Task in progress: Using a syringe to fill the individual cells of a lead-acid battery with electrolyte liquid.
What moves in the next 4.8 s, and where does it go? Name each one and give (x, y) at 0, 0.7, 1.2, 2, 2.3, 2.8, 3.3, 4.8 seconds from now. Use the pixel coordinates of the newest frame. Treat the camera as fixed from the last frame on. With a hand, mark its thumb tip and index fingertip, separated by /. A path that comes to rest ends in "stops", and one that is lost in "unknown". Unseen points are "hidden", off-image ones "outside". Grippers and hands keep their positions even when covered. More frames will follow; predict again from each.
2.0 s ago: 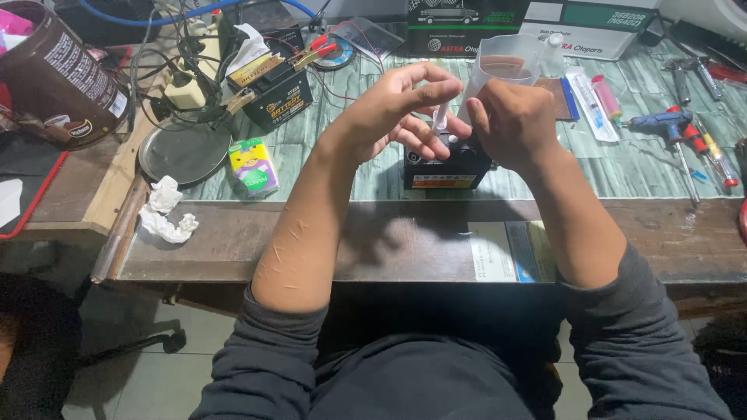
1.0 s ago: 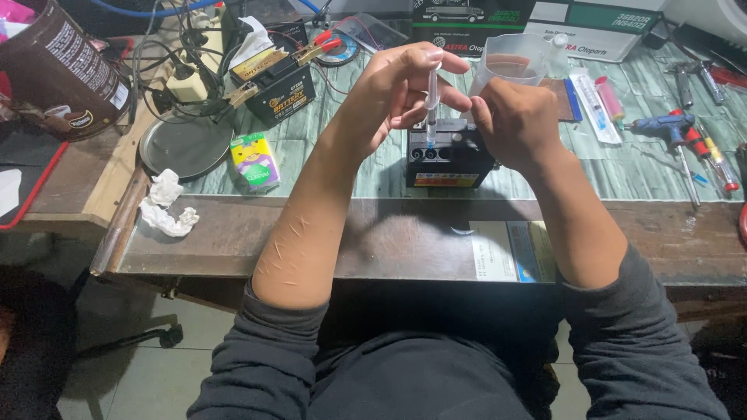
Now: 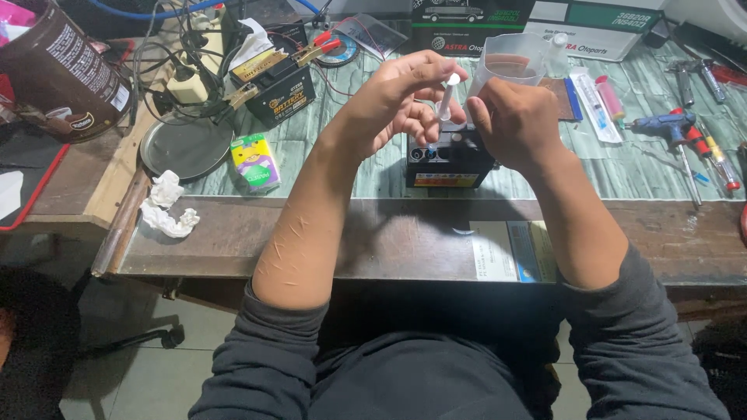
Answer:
left hand: (451, 70)/(461, 82) (445, 69)/(455, 80) (446, 60)/(458, 103) (442, 63)/(437, 104) (442, 66)/(455, 98) (449, 77)/(458, 105) (449, 77)/(459, 105) (451, 86)/(462, 106)

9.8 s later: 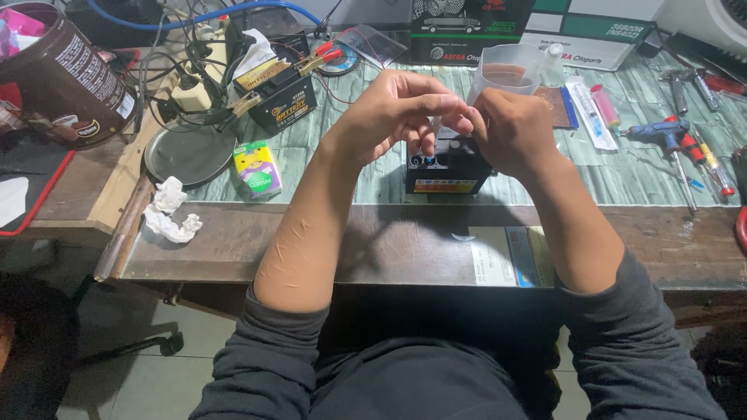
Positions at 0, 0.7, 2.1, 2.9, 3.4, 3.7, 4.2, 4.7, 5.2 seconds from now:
left hand: (457, 105)/(468, 116) (455, 105)/(470, 116) (456, 106)/(471, 113) (458, 98)/(462, 111) (453, 98)/(448, 125) (451, 101)/(447, 124) (446, 103)/(443, 124) (446, 102)/(440, 123) (445, 112)/(418, 135)

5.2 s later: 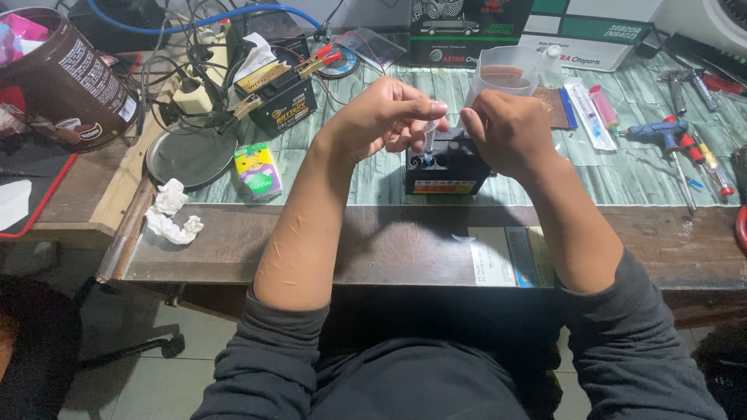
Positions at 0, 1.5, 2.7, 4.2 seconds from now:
clear plastic syringe: (430, 134) (431, 137) (430, 139) (437, 32)
left hand: (444, 113)/(417, 136) (446, 119)/(446, 131) (445, 122)/(444, 135) (406, 51)/(429, 34)
right hand: (464, 110)/(484, 119) (464, 109)/(483, 118) (465, 110)/(482, 119) (582, 61)/(549, 94)

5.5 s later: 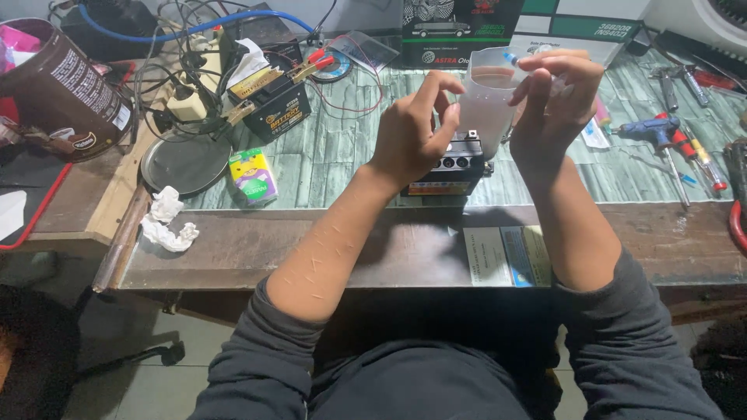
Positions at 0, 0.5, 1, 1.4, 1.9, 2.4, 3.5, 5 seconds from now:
clear plastic syringe: (546, 77) (507, 66) (509, 42) (508, 49) (517, 43) (521, 41) (506, 62) (506, 72)
left hand: (452, 109)/(457, 94) (496, 79)/(488, 50) (507, 60)/(501, 45) (515, 63)/(516, 23) (516, 89)/(526, 55) (515, 85)/(530, 50) (509, 66)/(516, 45) (483, 83)/(516, 56)
right hand: (547, 74)/(546, 70) (530, 23)/(520, 47) (517, 29)/(513, 40) (514, 25)/(530, 32) (534, 21)/(542, 34) (530, 30)/(546, 32) (525, 28)/(522, 35) (540, 37)/(559, 34)

